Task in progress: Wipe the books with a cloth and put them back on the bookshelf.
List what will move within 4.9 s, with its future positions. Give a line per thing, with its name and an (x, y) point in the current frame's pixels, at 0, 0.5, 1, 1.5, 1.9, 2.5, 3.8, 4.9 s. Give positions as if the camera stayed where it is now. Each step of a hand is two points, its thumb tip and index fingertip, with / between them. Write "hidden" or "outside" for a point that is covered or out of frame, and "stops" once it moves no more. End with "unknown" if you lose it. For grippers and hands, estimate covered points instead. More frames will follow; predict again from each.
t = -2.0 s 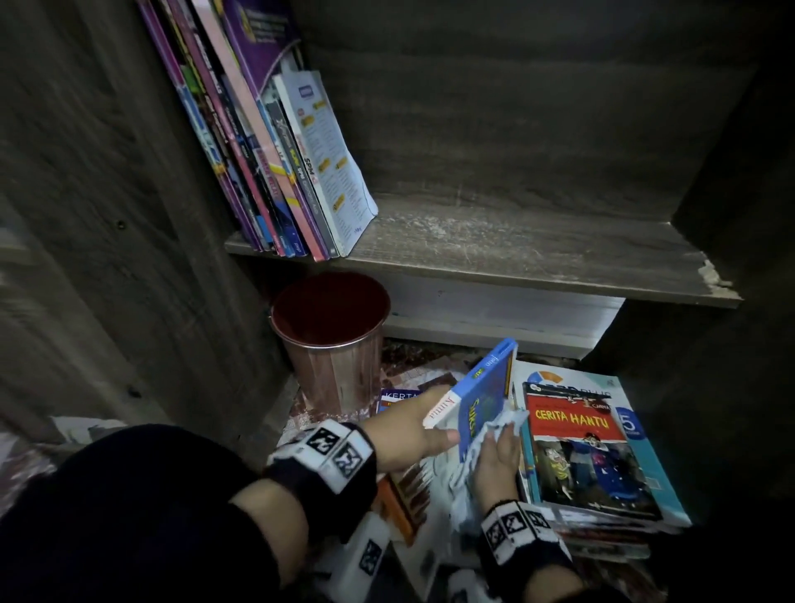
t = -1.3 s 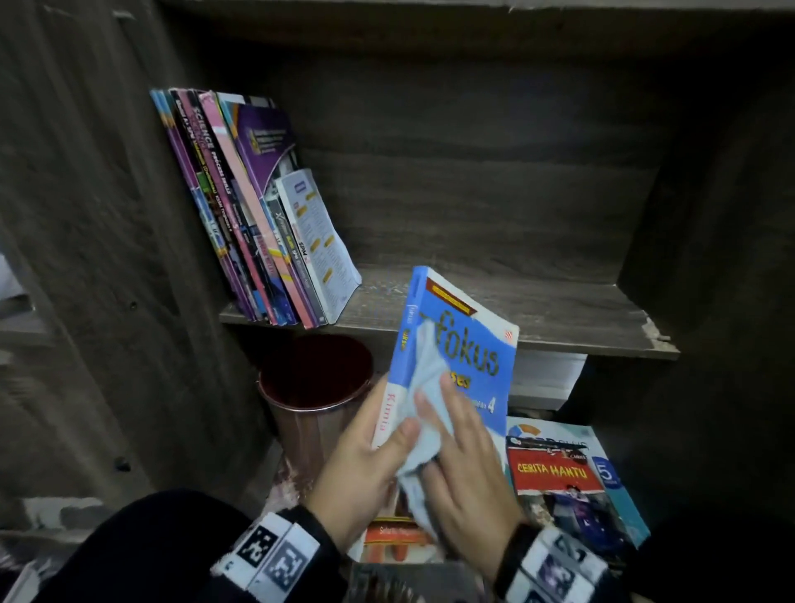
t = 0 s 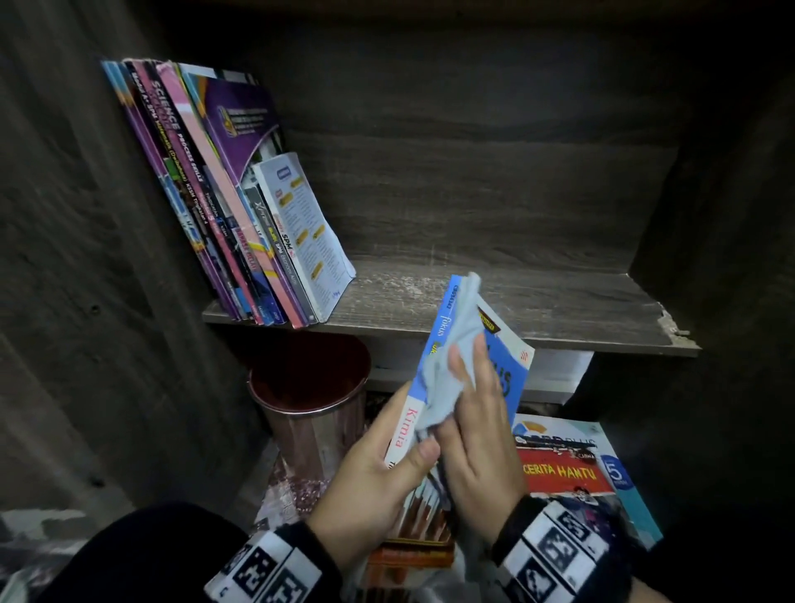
light blue cloth: (452, 361) (453, 440) (487, 443) (569, 413) (543, 384) (515, 358) (502, 354) (448, 357)
blue and white Fokus Kimia book: (450, 416) (405, 369) (458, 338) (455, 388) (442, 398) (469, 423) (468, 426) (452, 195)
left hand: (437, 439)/(428, 374) (396, 385)/(379, 329) (449, 442)/(469, 374) (397, 389)/(409, 379) (403, 407)/(401, 372) (442, 436)/(444, 397) (439, 430)/(447, 394) (284, 298)/(271, 292)
right hand: (443, 401)/(451, 344) (440, 447)/(444, 399) (454, 412)/(453, 374) (533, 389)/(526, 371) (531, 400)/(518, 363) (477, 392)/(513, 329) (476, 389)/(506, 325) (430, 290)/(434, 269)

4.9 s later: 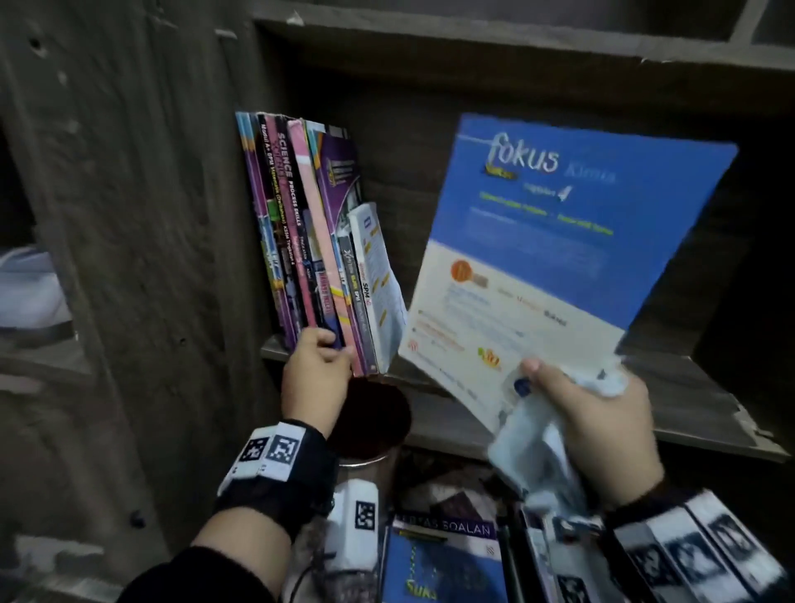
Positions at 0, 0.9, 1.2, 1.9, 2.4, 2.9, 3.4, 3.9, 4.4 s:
light blue cloth: (547, 441) (398, 339) (460, 470) outside outside outside (581, 450) (612, 449) (620, 439)
blue and white Fokus Kimia book: (547, 267) (382, 265) (388, 271) stops
blue and white Fokus Kimia book: (443, 578) (443, 578) (443, 578) (443, 578) outside (520, 551) (594, 557) (645, 557) (632, 542)
left hand: (353, 346)/(343, 339) (355, 352)/(346, 376) (380, 414)/(367, 425) outside outside/(416, 597) (490, 567)/(488, 500) (507, 563)/(489, 461) (572, 563)/(531, 462) (567, 549)/(535, 458)
right hand: (528, 364)/(533, 343) (378, 346)/(385, 305) (440, 459)/(438, 423) outside outside (491, 561)/(478, 554) (544, 477)/(554, 413) (553, 452)/(561, 400) (613, 445)/(609, 398)

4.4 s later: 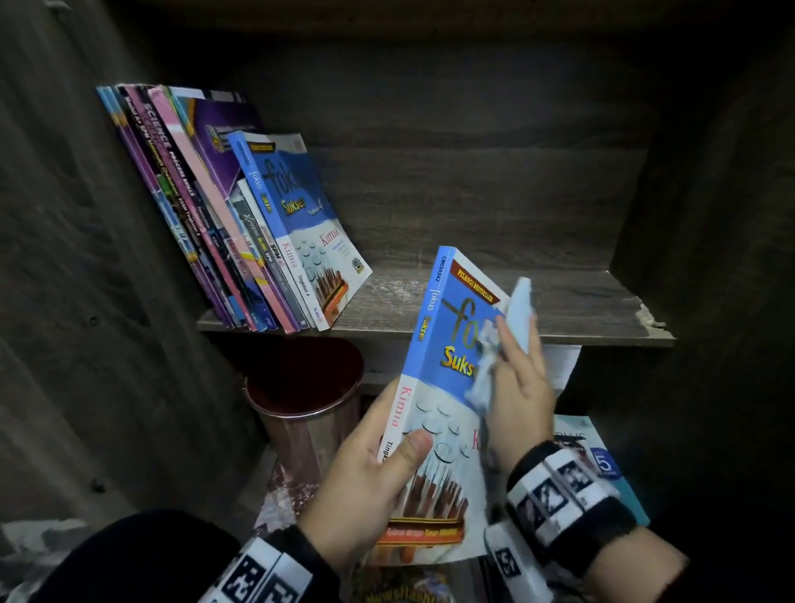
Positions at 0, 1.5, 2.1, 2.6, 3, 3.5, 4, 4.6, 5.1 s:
light blue cloth: (501, 342) (434, 457) (517, 425) (575, 392) (503, 342) (385, 380) (412, 356) (476, 323) (432, 348)
blue and white Fokus Kimia book: (445, 404) (416, 363) (450, 350) (450, 377) (443, 376) (423, 367) (437, 393) (427, 403) (413, 379)
left hand: (434, 431)/(422, 368) (428, 434)/(404, 359) (369, 361)/(359, 341) (394, 416)/(393, 376) (411, 420)/(403, 384) (382, 401)/(381, 368) (399, 417)/(410, 393) (397, 429)/(411, 400) (374, 403)/(386, 381)
right hand: (497, 348)/(489, 309) (435, 384)/(428, 353) (481, 352)/(468, 320) (525, 340)/(511, 313) (476, 348)/(479, 327) (381, 434)/(378, 367) (414, 392)/(418, 335) (471, 338)/(484, 298) (416, 382)/(436, 322)

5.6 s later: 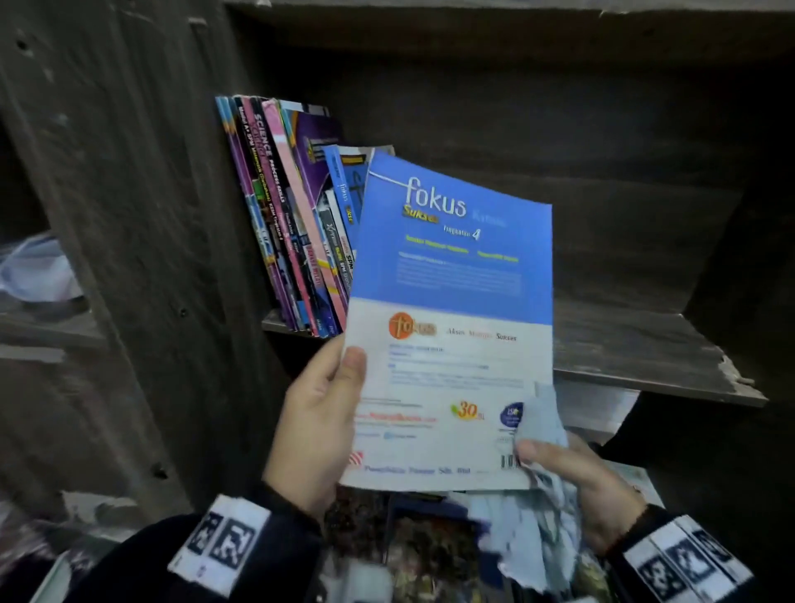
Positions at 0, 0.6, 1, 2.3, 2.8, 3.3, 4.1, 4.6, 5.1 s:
light blue cloth: (534, 504) (530, 381) (418, 305) (405, 293) (495, 484) (464, 582) (511, 497) (509, 419) (495, 458)
blue and white Fokus Kimia book: (450, 329) (524, 256) (438, 227) (377, 243) stops
small green-backed comic book: (432, 557) (432, 557) (432, 557) (432, 557) (432, 557) (432, 557) (486, 510) (516, 491) (480, 454)
left hand: (362, 355)/(386, 340) (341, 304)/(353, 306) (343, 316)/(342, 316) (384, 324)/(372, 344) (393, 458)/(385, 460) (390, 573)/(388, 540) (495, 461)/(499, 452) (470, 438)/(495, 420) (439, 413)/(464, 397)
right hand: (532, 464)/(485, 425) (508, 337)/(516, 315) (409, 273)/(424, 272) (393, 274)/(386, 284) (489, 484)/(496, 486) outside/(446, 574) (498, 461)/(502, 440) (486, 463)/(481, 412) (474, 487)/(467, 440)

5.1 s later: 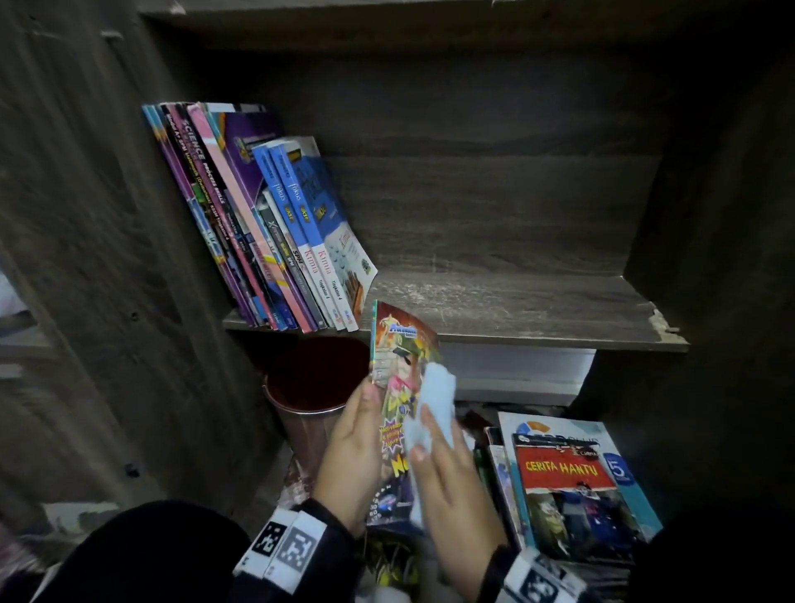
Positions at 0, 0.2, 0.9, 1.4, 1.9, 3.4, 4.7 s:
light blue cloth: (431, 416) (445, 369) (502, 413) (456, 382) (447, 377) (406, 290) (436, 499)
small green-backed comic book: (402, 410) (441, 424) (427, 397) (404, 390) (411, 398) (394, 231) (344, 253)
left hand: (375, 382)/(404, 367) (416, 405)/(438, 389) (418, 416)/(381, 359) (384, 386)/(386, 361) (379, 388)/(400, 365) (317, 316)/(321, 311) (373, 484)/(369, 481)
right hand: (412, 443)/(407, 404) (435, 408)/(423, 361) (459, 385)/(457, 363) (425, 426)/(442, 371) (422, 416)/(425, 370) (397, 277)/(402, 276) (435, 517)/(430, 480)

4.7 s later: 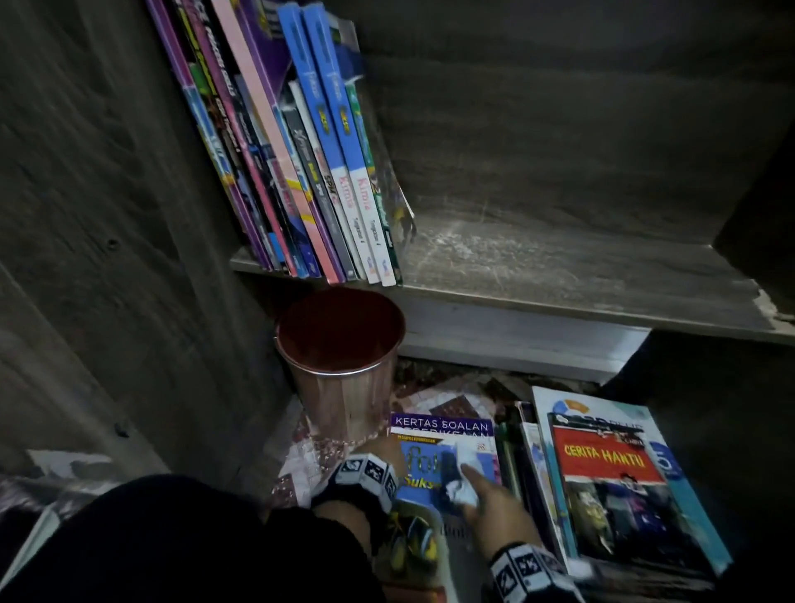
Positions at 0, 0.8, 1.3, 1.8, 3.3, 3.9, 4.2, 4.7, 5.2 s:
light blue cloth: (465, 479) (458, 547) (508, 437) (504, 394) (518, 445) (682, 378) (671, 363) (510, 349) (589, 308)
blue Fokus Biologi book: (432, 510) (458, 503) (464, 457) (526, 459) (549, 347) (503, 356) (513, 357) (504, 385) (522, 418)
left hand: (395, 456)/(389, 451) (437, 488)/(427, 477) (458, 468)/(465, 424) (486, 473)/(468, 378) (514, 469)/(500, 366) (387, 322)/(408, 339) (443, 363)/(426, 325) (427, 371)/(439, 345) (459, 413)/(478, 373)
right hand: (464, 499)/(458, 457) (440, 551)/(447, 510) (517, 403)/(527, 392) (487, 471)/(474, 377) (463, 429)/(467, 335) (571, 373)/(570, 335) (597, 339)/(612, 290) (480, 404)/(464, 338) (557, 333)/(566, 275)

